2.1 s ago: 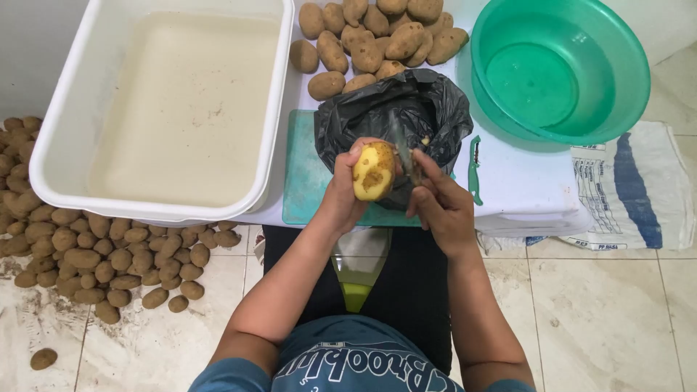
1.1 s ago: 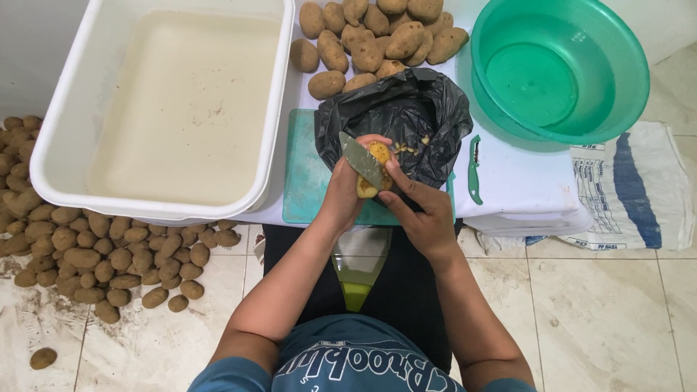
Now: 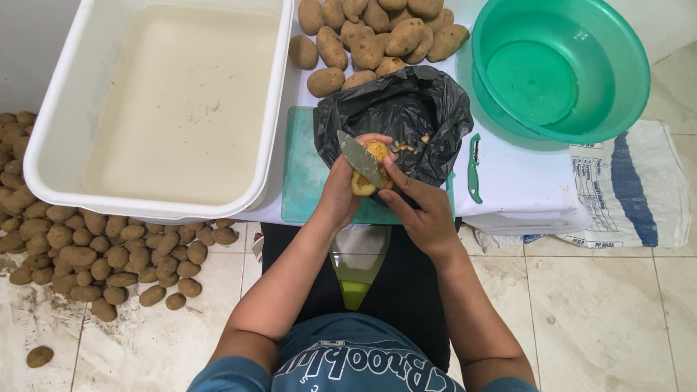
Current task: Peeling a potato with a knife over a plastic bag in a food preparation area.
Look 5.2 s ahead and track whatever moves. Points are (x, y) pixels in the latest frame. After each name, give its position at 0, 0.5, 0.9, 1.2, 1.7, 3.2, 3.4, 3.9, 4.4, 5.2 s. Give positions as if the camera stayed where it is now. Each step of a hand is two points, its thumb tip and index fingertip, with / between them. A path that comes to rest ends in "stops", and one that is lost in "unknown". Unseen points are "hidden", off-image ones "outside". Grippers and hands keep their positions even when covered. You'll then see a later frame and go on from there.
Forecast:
steel kitchen knife: (364, 161) (368, 156) (355, 163) (358, 168) (363, 159) (349, 167) (357, 157) (349, 179) (346, 171) (376, 138)
left hand: (360, 142)/(387, 139) (354, 134)/(382, 129) (350, 136)/(379, 134) (347, 135)/(382, 135) (348, 136)/(379, 137) (345, 137)/(375, 137) (344, 138)/(374, 139) (348, 136)/(374, 134) (343, 136)/(367, 136) (343, 140)/(369, 137)
right hand: (382, 192)/(384, 157) (388, 189)/(394, 146) (377, 194)/(378, 156) (379, 196)/(382, 155) (383, 189)/(383, 155) (375, 195)/(375, 155) (379, 189)/(380, 154) (378, 206)/(382, 158) (368, 197)/(371, 153) (401, 183)/(391, 158)

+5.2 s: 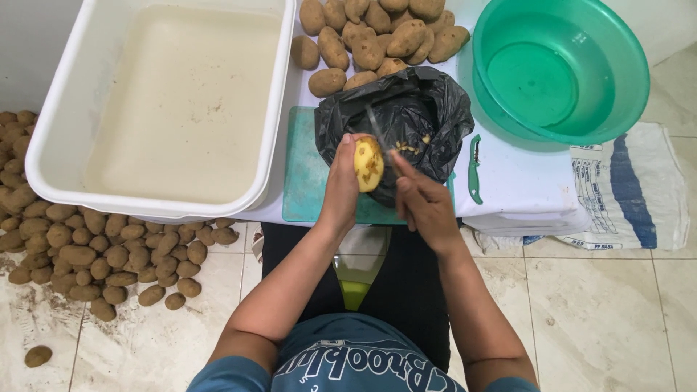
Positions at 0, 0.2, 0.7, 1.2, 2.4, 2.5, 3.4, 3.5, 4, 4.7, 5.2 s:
steel kitchen knife: (379, 136) (359, 167) (347, 175) (348, 174) (358, 170) (353, 176) (348, 171) (349, 170) (357, 172) (349, 171) (354, 160)
left hand: (346, 139)/(371, 135) (345, 133)/(370, 131) (344, 134)/(370, 127) (346, 135)/(365, 127) (344, 137)/(363, 129) (340, 138)/(361, 130) (337, 144)/(359, 134) (338, 145)/(359, 135) (334, 137)/(357, 127) (339, 144)/(360, 133) (339, 144)/(362, 134)
right hand: (404, 181)/(393, 157) (381, 195)/(387, 149) (373, 206)/(378, 157) (372, 199)/(374, 153) (380, 198)/(378, 163) (378, 204)/(381, 162) (372, 199)/(372, 162) (372, 199)/(373, 163) (377, 200)/(383, 154) (370, 196)/(373, 153) (374, 191)/(373, 159)

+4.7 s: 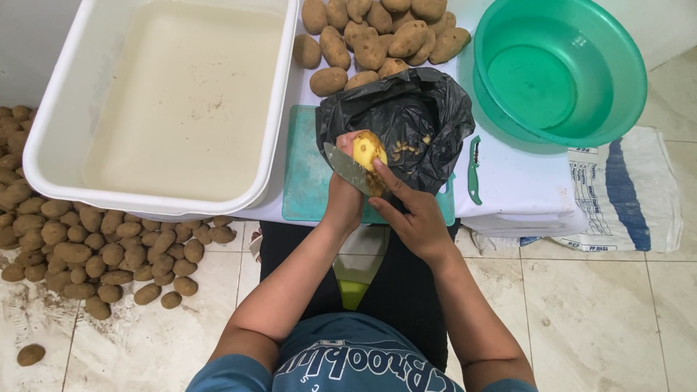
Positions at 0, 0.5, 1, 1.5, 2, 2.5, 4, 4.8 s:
partly peeled potato: (368, 157) (368, 155) (368, 156) (370, 156) (369, 157) (370, 158) (367, 173) (373, 172)
steel kitchen knife: (351, 171) (356, 160) (355, 166) (356, 166) (357, 160) (358, 157) (382, 163) (355, 172)
left hand: (340, 145)/(361, 133) (340, 144)/(363, 134) (339, 137)/(368, 132) (338, 144)/(363, 131) (344, 153)/(364, 136) (343, 154)/(366, 138) (346, 142)/(382, 140) (350, 144)/(382, 146)
right hand: (371, 196)/(375, 154) (375, 192)/(375, 159) (375, 193)/(379, 147) (375, 193)/(377, 152) (376, 192)/(381, 159) (374, 191)/(380, 161) (398, 197)/(409, 150) (380, 204)/(385, 165)

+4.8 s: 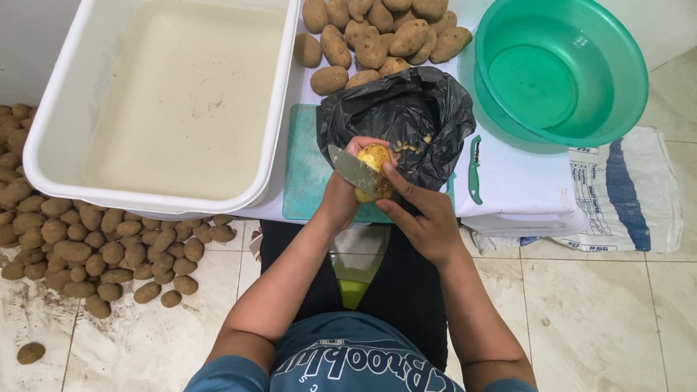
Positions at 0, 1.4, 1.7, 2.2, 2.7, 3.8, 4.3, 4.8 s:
partly peeled potato: (374, 171) (376, 179) (377, 180) (374, 184) (374, 183) (376, 173) (365, 165) (348, 164)
steel kitchen knife: (356, 171) (361, 172) (364, 167) (363, 176) (405, 143) (358, 171) (391, 122) (382, 117)
left hand: (351, 143)/(382, 145) (359, 148)/(392, 154) (360, 148)/(395, 155) (358, 153)/(391, 159) (367, 150)/(402, 157) (365, 143)/(392, 149) (351, 137)/(383, 139) (329, 136)/(360, 138)
right hand: (381, 204)/(386, 164) (386, 203)/(389, 167) (388, 200)/(389, 166) (388, 206)/(393, 165) (421, 187)/(411, 154) (385, 201)/(388, 156) (406, 161)/(415, 124) (405, 134)/(416, 134)

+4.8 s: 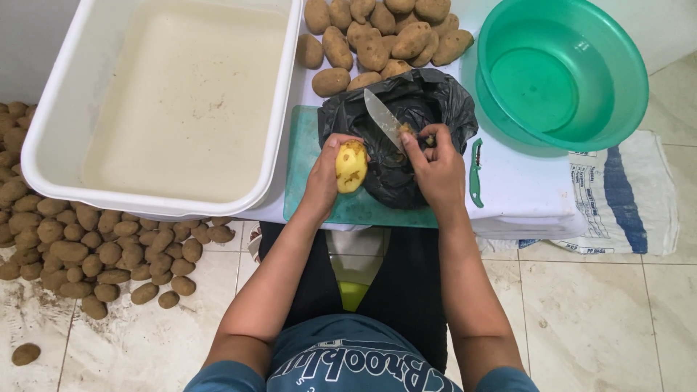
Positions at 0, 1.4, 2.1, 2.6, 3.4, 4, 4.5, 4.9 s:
partly peeled potato: (351, 167) (359, 156) (372, 154) (379, 168) (387, 177) (387, 177) (387, 170) (383, 170)
green vegetable peeler: (475, 173) (479, 170) (435, 161) (402, 171) (412, 178) (410, 169) (436, 144) (405, 169)
left hand: (332, 139)/(363, 141) (343, 141)/(353, 137) (358, 141)/(369, 127) (370, 160)/(384, 136) (378, 164)/(394, 153) (377, 164)/(393, 153) (375, 156)/(396, 148) (373, 152)/(391, 147)
right hand: (408, 137)/(419, 137) (479, 156)/(492, 158) (442, 179)/(437, 175) (410, 182)/(404, 178) (415, 190)/(415, 182) (413, 183)/(412, 176) (441, 159)/(432, 158) (411, 177)/(406, 180)

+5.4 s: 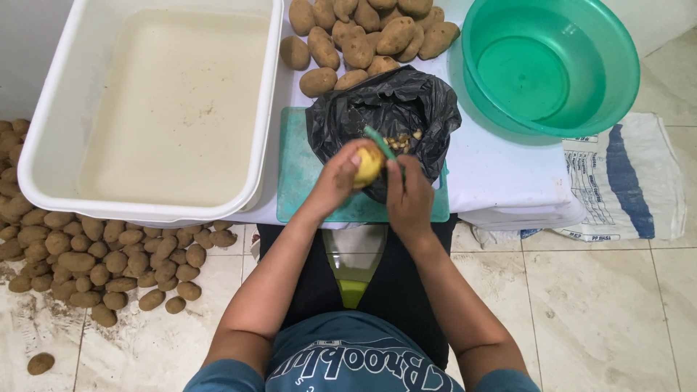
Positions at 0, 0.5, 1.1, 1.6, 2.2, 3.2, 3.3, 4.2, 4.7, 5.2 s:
partly peeled potato: (367, 164) (370, 158) (366, 161) (371, 169) (368, 167) (342, 155) stops
green vegetable peeler: (387, 150) (385, 161) (396, 146) (401, 146) (384, 154) (350, 168) (349, 169) (357, 157) (358, 170) (358, 164)
left hand: (362, 154)/(379, 143) (357, 146)/(375, 137) (353, 144)/(376, 136) (357, 151)/(381, 145) (356, 149)/(373, 142) (331, 130)/(359, 142) (330, 133)/(357, 146) (332, 136)/(352, 159) (333, 140)/(358, 159) (329, 137)/(358, 160)
right hand: (394, 163)/(392, 165) (398, 170)/(395, 177) (408, 159)/(402, 167) (413, 159)/(404, 165) (392, 165)/(387, 171) (353, 168)/(361, 141) (353, 172)/(362, 142) (360, 159)/(354, 139) (361, 179)/(364, 179) (361, 173)/(364, 173)

